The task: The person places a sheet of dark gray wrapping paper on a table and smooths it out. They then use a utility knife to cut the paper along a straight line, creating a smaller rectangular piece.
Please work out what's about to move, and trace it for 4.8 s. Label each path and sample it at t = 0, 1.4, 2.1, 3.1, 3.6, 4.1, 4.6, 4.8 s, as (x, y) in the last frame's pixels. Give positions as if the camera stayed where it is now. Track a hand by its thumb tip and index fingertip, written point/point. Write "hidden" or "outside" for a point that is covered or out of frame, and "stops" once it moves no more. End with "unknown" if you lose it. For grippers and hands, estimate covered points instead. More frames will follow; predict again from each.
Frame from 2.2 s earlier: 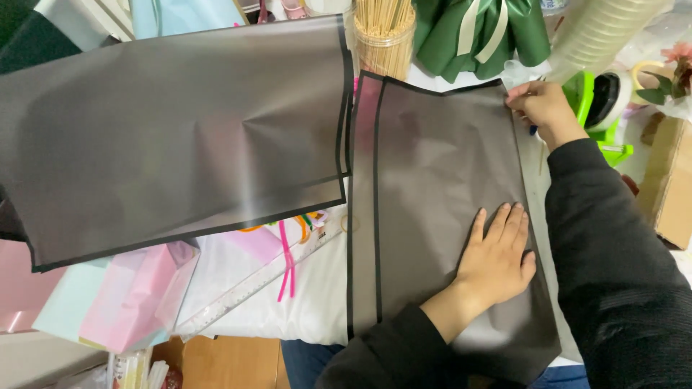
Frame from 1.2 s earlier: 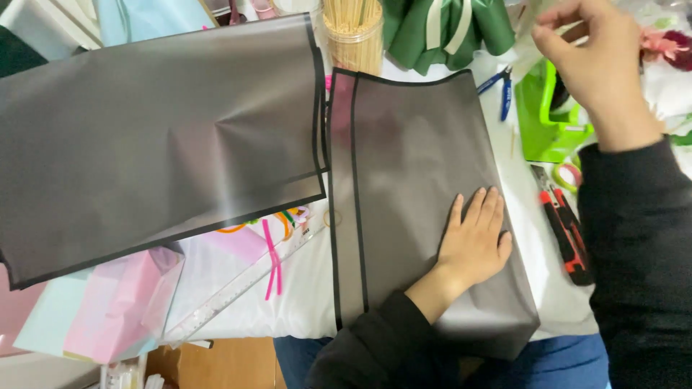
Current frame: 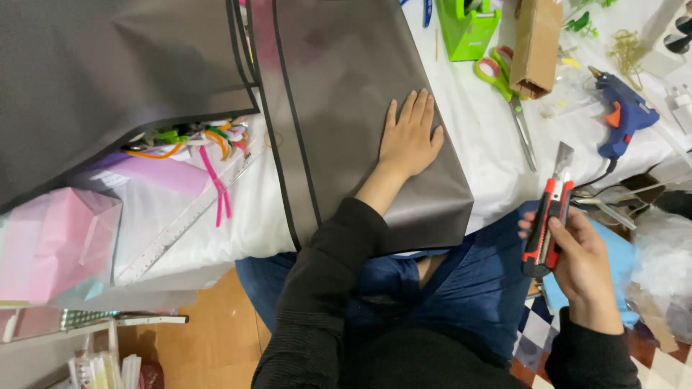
folded dark gray wrapping paper with black border: (355, 117) (358, 122) (362, 130) (358, 131) (364, 135) (368, 139) stops
red and black utility knife: (548, 216) (496, 251) (502, 260) (500, 260) (511, 316) (479, 283) stops
left hand: (441, 129)/(430, 97) (438, 130)/(430, 110) (463, 147)/(443, 134) (475, 204)/(441, 153) (476, 199)/(444, 148) stops
right hand: (554, 221)/(547, 208) (472, 237)/(475, 232) (478, 247)/(480, 248) (483, 243)/(479, 243) (501, 323)/(506, 299) (468, 286)/(483, 254) (472, 286)/(484, 254) (474, 288)/(488, 256)

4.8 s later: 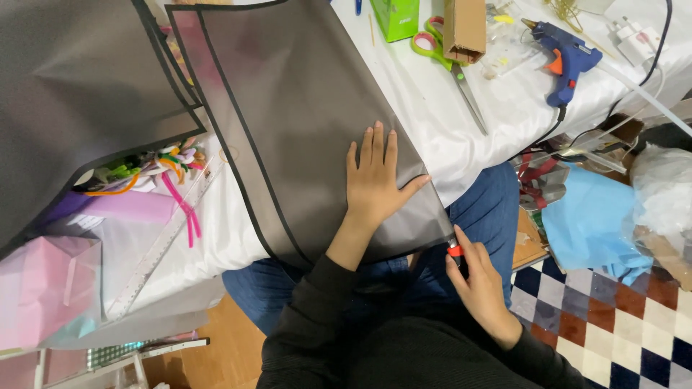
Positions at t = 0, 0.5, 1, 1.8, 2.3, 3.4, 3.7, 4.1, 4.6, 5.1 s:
left hand: (429, 177)/(392, 132) (434, 182)/(393, 130) (433, 188)/(395, 133) (434, 200)/(393, 135) stops
right hand: (449, 260)/(457, 227) (443, 257)/(454, 223) (450, 257)/(458, 223) (451, 256)/(475, 220) (453, 262)/(455, 227) (449, 255)/(471, 215) (451, 257)/(453, 227) (458, 256)/(464, 222) (451, 249)/(457, 216) (454, 264)/(474, 224)

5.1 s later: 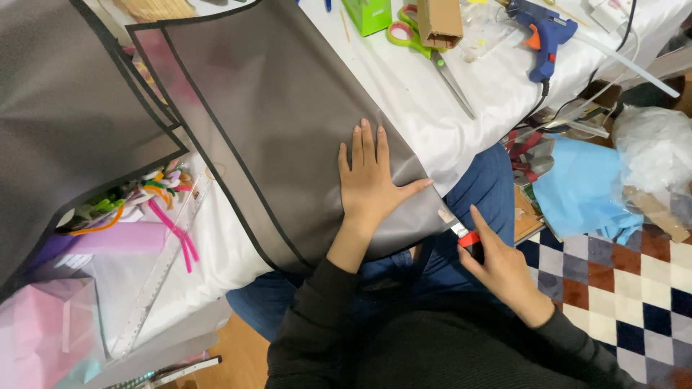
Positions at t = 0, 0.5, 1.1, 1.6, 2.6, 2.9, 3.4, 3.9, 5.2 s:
red and black utility knife: (472, 244) (451, 233) (452, 233) (456, 228) (457, 227) (460, 230) (459, 227) (460, 230) (451, 216)
right hand: (458, 251)/(472, 209) (437, 238)/(448, 200) (436, 240)/(454, 200) (439, 233)/(447, 197) (441, 233)/(461, 190) (444, 236)/(464, 193) (443, 233)/(462, 189) (442, 236)/(461, 192) (439, 226)/(457, 180)

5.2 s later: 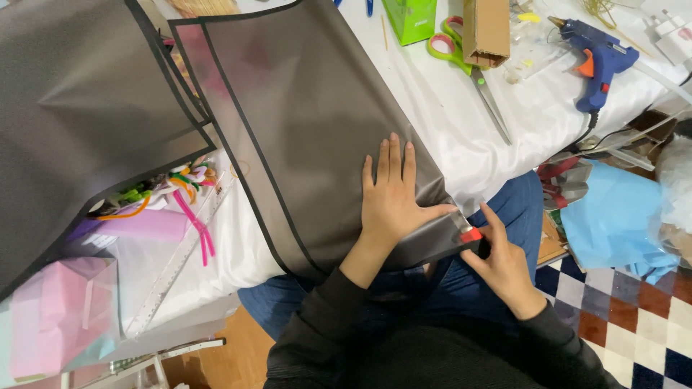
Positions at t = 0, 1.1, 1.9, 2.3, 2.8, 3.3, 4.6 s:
red and black utility knife: (476, 242) (473, 240) (470, 230) (467, 223) (464, 215) (468, 215) (469, 211)
left hand: (456, 217)/(409, 145) (447, 192)/(409, 145) (449, 194)/(409, 145) (453, 201)/(408, 145) (454, 207)/(406, 145) (450, 204)/(405, 144) (413, 145)/(398, 117)
right hand: (462, 251)/(486, 205) (455, 245)/(482, 204) (454, 235)/(481, 195) (450, 228)/(478, 186) (448, 221)/(475, 176) (454, 219)/(475, 203) (453, 221)/(470, 200)

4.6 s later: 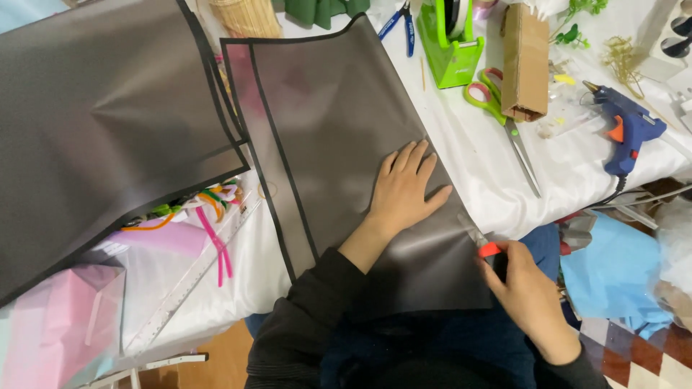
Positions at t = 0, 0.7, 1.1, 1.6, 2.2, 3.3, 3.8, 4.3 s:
red and black utility knife: (495, 258) (488, 252) (494, 255) (487, 240) (477, 227) (546, 251) (548, 244) (514, 219)
left hand: (447, 186)/(433, 157) (456, 196)/(434, 154) (456, 197)/(433, 153) (456, 197)/(433, 153) (440, 182)/(434, 158) (459, 210)/(432, 154) (456, 205)/(433, 154) (456, 203)/(434, 154)
right hand: (479, 266)/(496, 247) (481, 269)/(490, 224) (488, 272)/(495, 227) (480, 254)/(489, 214) (473, 239)/(481, 205) (548, 246)/(533, 249) (540, 253)/(546, 219) (511, 232)/(505, 197)

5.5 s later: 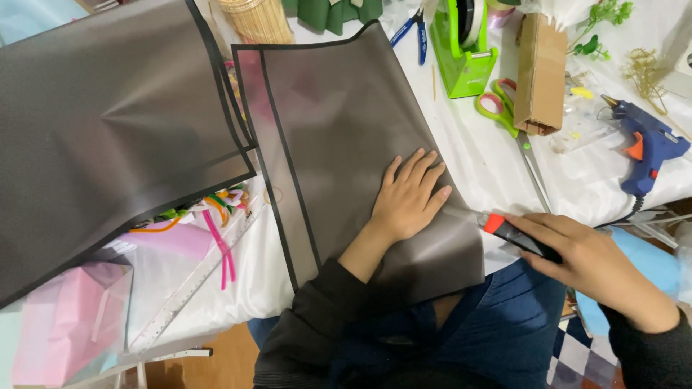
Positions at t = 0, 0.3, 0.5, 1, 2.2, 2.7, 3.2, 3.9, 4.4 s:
folded dark gray wrapping paper with black border: (359, 176) (359, 176) (360, 176) (361, 175) (361, 175) (360, 174) (359, 174) (384, 218) (378, 213)
red and black utility knife: (517, 237) (492, 228) (484, 225) (486, 229) (478, 221) (518, 234) (503, 176) (510, 186) (510, 186)
left hand: (446, 189)/(442, 166) (443, 187)/(439, 161) (442, 188)/(439, 160) (442, 190)/(439, 158) (442, 197)/(439, 163) (443, 196)/(437, 161) (442, 196)/(432, 158) (381, 230)/(374, 205) (326, 258)/(323, 236)
right hand: (526, 258)/(508, 215) (489, 246)/(486, 206) (479, 243)/(482, 206) (480, 247)/(484, 211) (474, 239)/(481, 203) (519, 252)/(517, 212) (506, 214)/(516, 202) (491, 311)/(479, 298) (534, 276)/(526, 257)

